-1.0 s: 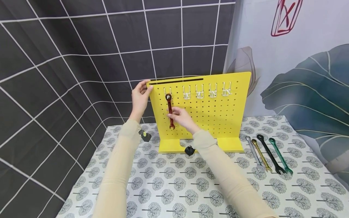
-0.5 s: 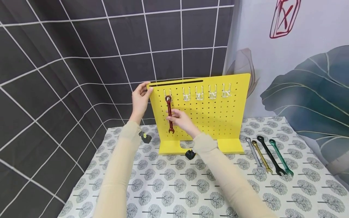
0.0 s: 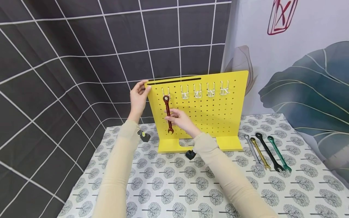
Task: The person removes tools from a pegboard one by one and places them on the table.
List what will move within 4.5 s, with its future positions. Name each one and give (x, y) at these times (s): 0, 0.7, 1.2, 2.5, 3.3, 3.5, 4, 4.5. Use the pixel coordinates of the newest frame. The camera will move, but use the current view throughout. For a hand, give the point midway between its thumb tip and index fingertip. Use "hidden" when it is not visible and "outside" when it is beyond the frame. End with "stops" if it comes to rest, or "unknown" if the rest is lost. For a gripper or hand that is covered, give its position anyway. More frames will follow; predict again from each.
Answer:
red combination wrench: (168, 114) (167, 115) (166, 114) (184, 109) (219, 103) (228, 103) (254, 102) (276, 102)
right hand: (166, 115) (165, 115) (164, 115) (182, 111) (217, 104) (225, 104) (251, 104) (274, 103)

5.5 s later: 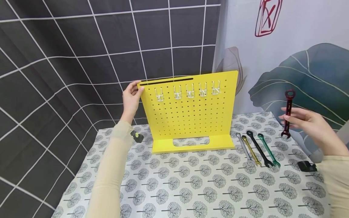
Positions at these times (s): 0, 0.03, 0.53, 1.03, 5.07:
red combination wrench: (288, 114) (288, 114) (287, 125) (285, 132) hidden
right hand: (285, 113) (286, 113) (284, 124) (285, 131) unknown

